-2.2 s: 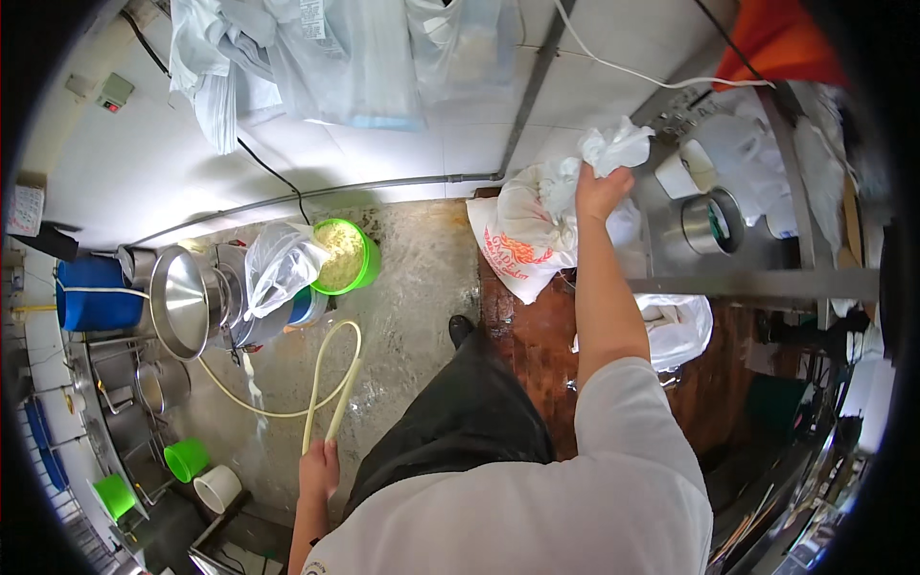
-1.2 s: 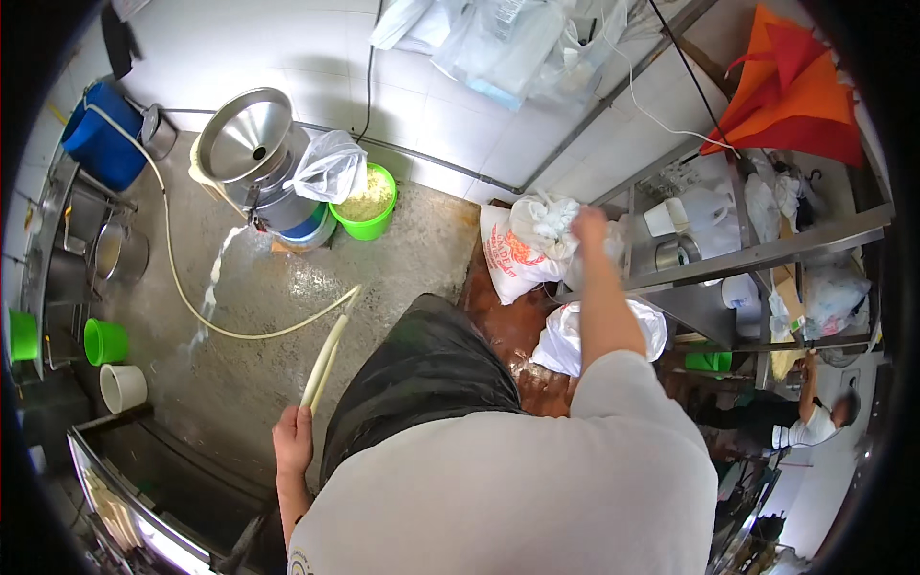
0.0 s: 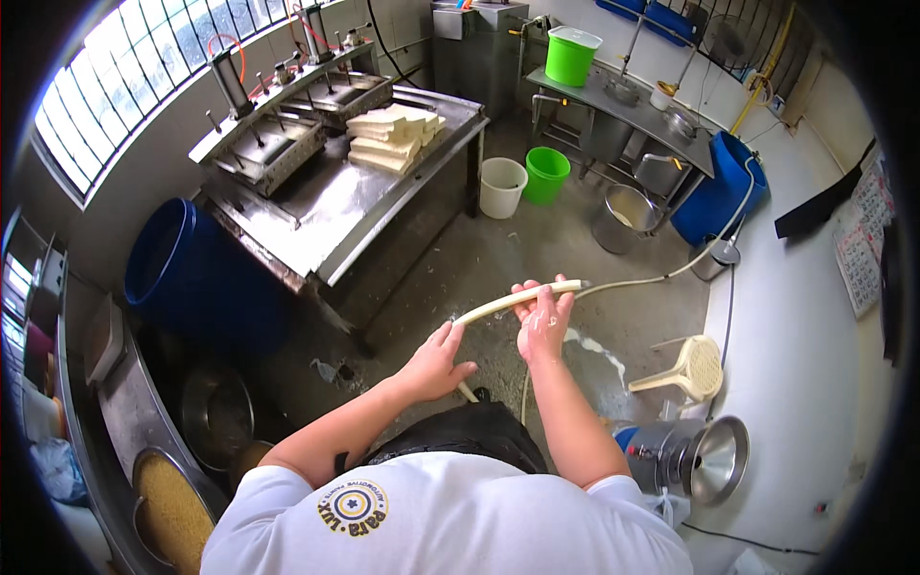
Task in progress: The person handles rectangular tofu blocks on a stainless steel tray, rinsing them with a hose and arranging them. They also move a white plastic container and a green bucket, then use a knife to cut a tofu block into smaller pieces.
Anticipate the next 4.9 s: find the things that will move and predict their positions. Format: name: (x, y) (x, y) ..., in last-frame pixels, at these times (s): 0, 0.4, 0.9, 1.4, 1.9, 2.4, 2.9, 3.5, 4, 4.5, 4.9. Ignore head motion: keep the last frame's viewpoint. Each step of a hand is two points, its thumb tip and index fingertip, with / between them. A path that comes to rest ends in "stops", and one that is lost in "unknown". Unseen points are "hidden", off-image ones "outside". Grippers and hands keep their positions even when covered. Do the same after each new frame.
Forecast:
cream water hose: (503, 303) (561, 303) (519, 185) (494, 189) (510, 187) (531, 194) (549, 195) (551, 155) (549, 142) (571, 120) (598, 111)
left hand: (469, 364)/(458, 327) (438, 320)/(431, 322) (419, 240)/(407, 229) (368, 216)/(346, 210) (351, 269)/(315, 271) (358, 270)/(318, 271) stops
right hand: (546, 284)/(557, 274) (528, 204)/(515, 175) (445, 217)/(428, 207) (452, 166)/(448, 160) (457, 166)/(451, 161) (488, 155)/(487, 150) (521, 147)/(522, 141) (470, 161)/(465, 155) (443, 153)/(438, 148) (424, 170)/(414, 165) (424, 168)/(416, 164)

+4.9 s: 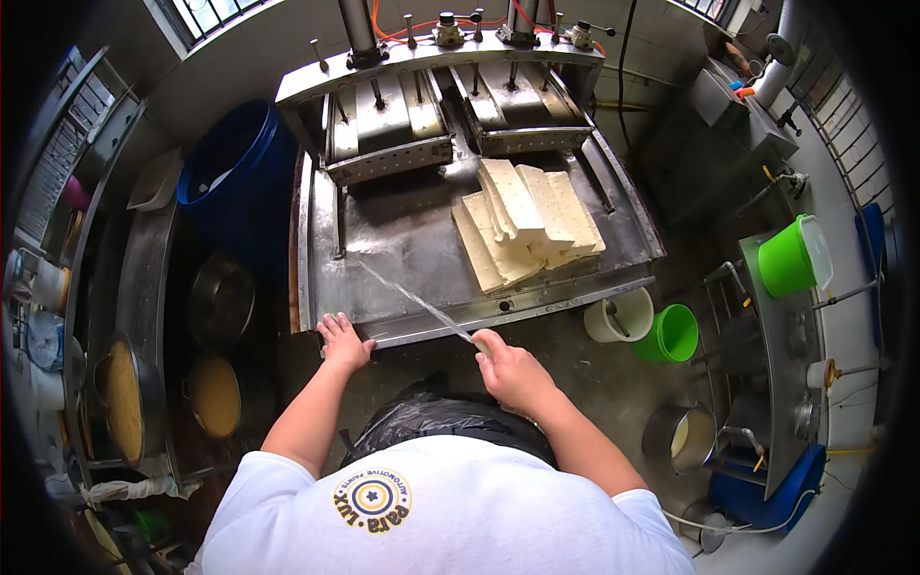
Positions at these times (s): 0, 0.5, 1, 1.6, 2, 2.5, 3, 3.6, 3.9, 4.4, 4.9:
cream water hose: (690, 523) (702, 506) (610, 400) (586, 324) (587, 346) (639, 430) (658, 446) (629, 420) (611, 402) (625, 412) (625, 426)
left hand: (373, 344)/(337, 313) (394, 323)/(365, 298) (434, 232)/(427, 210) (487, 179)/(478, 160) (457, 189)/(454, 184) (399, 268)/(402, 261) (348, 377)/(344, 376) (452, 233)/(447, 212) (448, 223)/(448, 206) (536, 226)/(538, 208) (535, 251)/(536, 207)
right hand: (481, 357)/(480, 338) (482, 310)/(483, 292) (500, 281)/(506, 263) (498, 307)/(509, 288) (484, 306)/(491, 287) (539, 294)/(545, 276) (532, 323)/(535, 308) (524, 336)/(527, 312) (526, 332)/(533, 314) (538, 312)/(544, 292) (537, 315)/(546, 293)

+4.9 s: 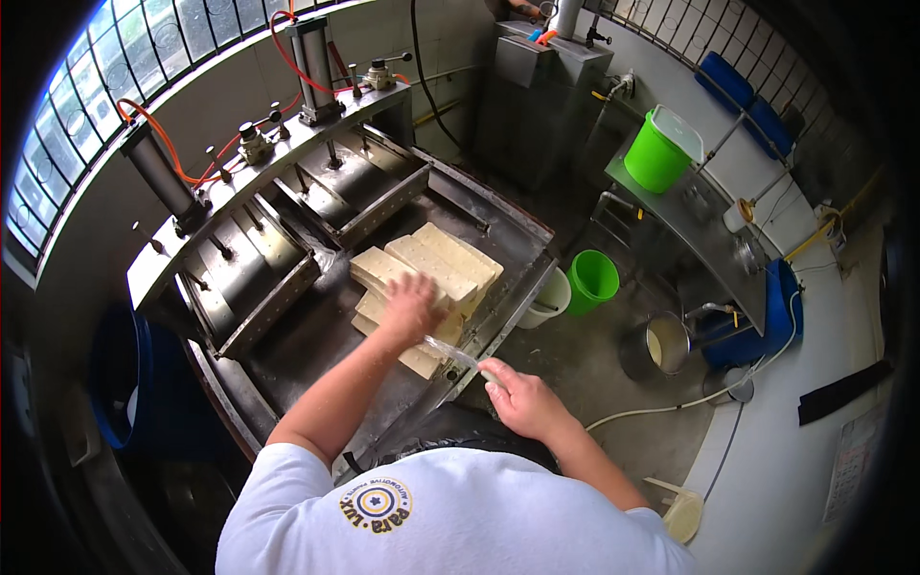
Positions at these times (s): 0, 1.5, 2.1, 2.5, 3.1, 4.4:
cream water hose: (625, 415) (615, 412) (617, 412) (650, 410) (668, 412) (720, 403)
rectangular tofu block: (394, 279) (347, 357) (324, 391) (331, 381) (348, 390) (343, 387)
left hand: (447, 315)/(422, 275) (387, 374)/(346, 347) (321, 387)/(314, 375) (341, 389)/(317, 380) (321, 339)/(315, 342) (326, 388)/(320, 391)
right hand: (494, 383)/(490, 360) (457, 405)/(440, 392) (455, 407)/(437, 395) (442, 406)/(423, 397) (429, 398)/(410, 386) (470, 426)/(450, 422)

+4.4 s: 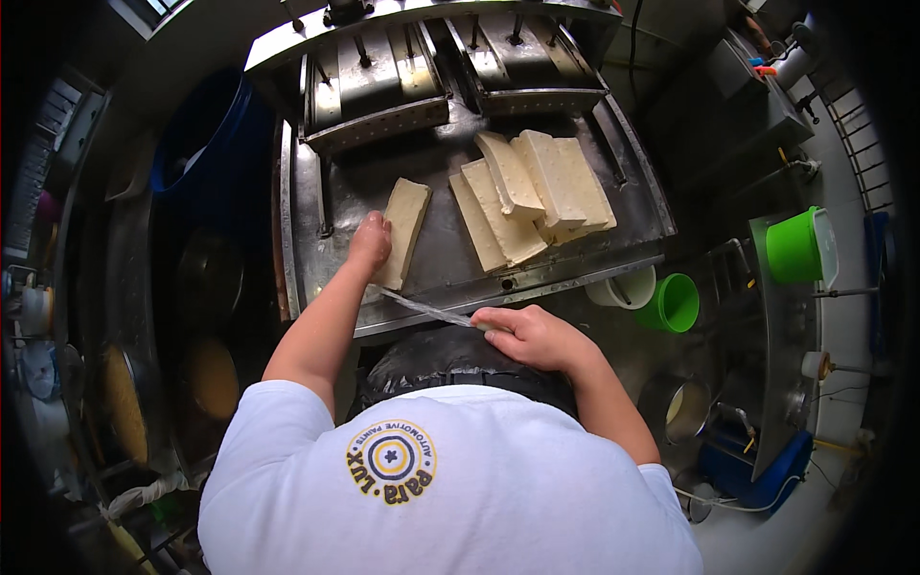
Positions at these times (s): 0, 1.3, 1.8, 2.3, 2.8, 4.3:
cream water hose: (704, 500) (728, 508) (503, 295) (519, 282) (534, 279) (501, 311)
rectangular tofu block: (401, 233) (427, 235) (413, 212) (413, 238) (385, 234) (350, 228)
left hand: (385, 225)/(378, 225) (446, 235)/(404, 223) (441, 251)/(400, 207) (403, 238)/(423, 241) (377, 241)/(376, 244) (398, 308)/(403, 306)
right hand: (493, 338)/(477, 322) (518, 319)/(510, 296) (510, 310)/(497, 284) (525, 296)/(510, 279) (543, 291)/(528, 271) (510, 323)/(490, 308)

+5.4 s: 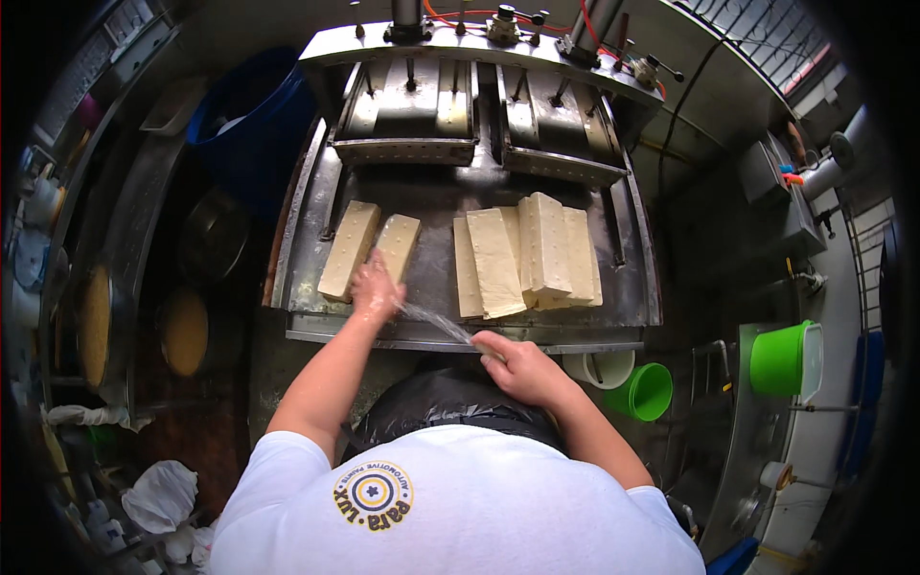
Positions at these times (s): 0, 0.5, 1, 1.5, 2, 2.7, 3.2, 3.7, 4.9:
cream water hose: (486, 348) (531, 347) (538, 356) (496, 349) (539, 350) (537, 358) (521, 351) (530, 354) (569, 362)
rectangular tofu block: (392, 253) (365, 248) stops
rectangular tofu block: (494, 263) (496, 261) (484, 230) (413, 246) stops
rectangular tofu block: (466, 267) (466, 267) (466, 267) (466, 267) (472, 256) (471, 256) (439, 246) (331, 231) (325, 240)
left hand: (400, 287)/(368, 251) (482, 300)/(473, 257) (466, 264)/(460, 240) (397, 313)/(384, 306) (505, 305)/(472, 255) (477, 280)/(455, 234) (435, 266)/(403, 223) (354, 259)/(329, 231) (555, 256)/(523, 234)
right hand: (487, 362)/(476, 342) (527, 362)/(525, 338) (533, 369)/(532, 344) (496, 360)/(489, 338) (536, 358)/(536, 340) (537, 368)/(534, 348) (521, 365)/(515, 340) (526, 366)/(522, 340) (564, 368)/(564, 346)

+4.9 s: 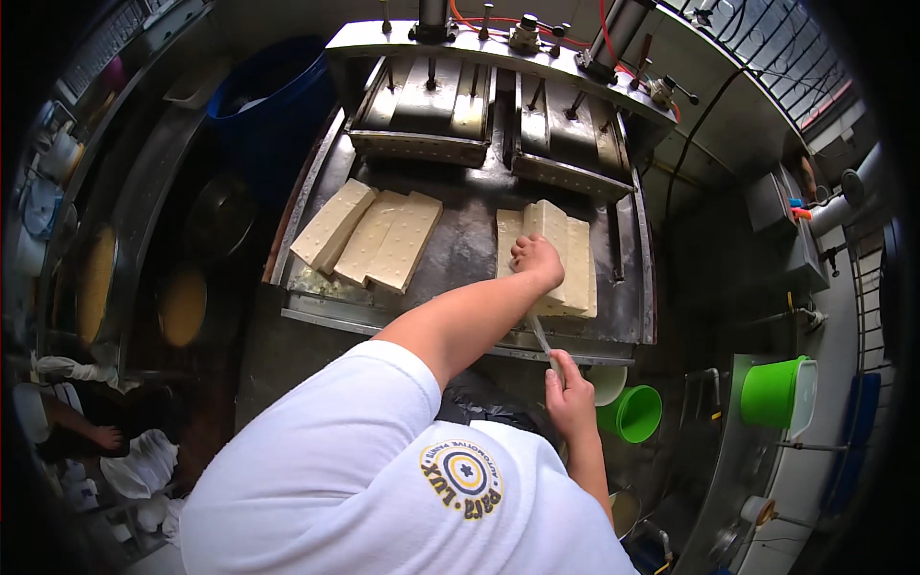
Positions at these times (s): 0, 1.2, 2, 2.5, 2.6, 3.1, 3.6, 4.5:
cream water hose: (556, 368) (528, 366) (507, 366) (524, 360) (517, 365) (525, 367) (515, 357) (567, 375)
rectangular tofu block: (545, 244) (450, 261) (456, 272) (451, 271) (458, 272) (455, 274) (458, 264) (367, 232)
left hand: (556, 265)/(528, 240) (462, 305)/(442, 255) (473, 296)/(448, 248) (451, 273)/(442, 248) (461, 275)/(445, 240) (442, 315)/(423, 281) (462, 283)/(438, 236) (545, 268)/(531, 264)
right hand: (551, 373)/(554, 351) (528, 377)/(525, 356) (509, 376)/(505, 356) (520, 372)/(519, 351) (516, 375)/(515, 354) (519, 378)/(520, 356) (512, 367)/(512, 345) (564, 377)/(570, 362)

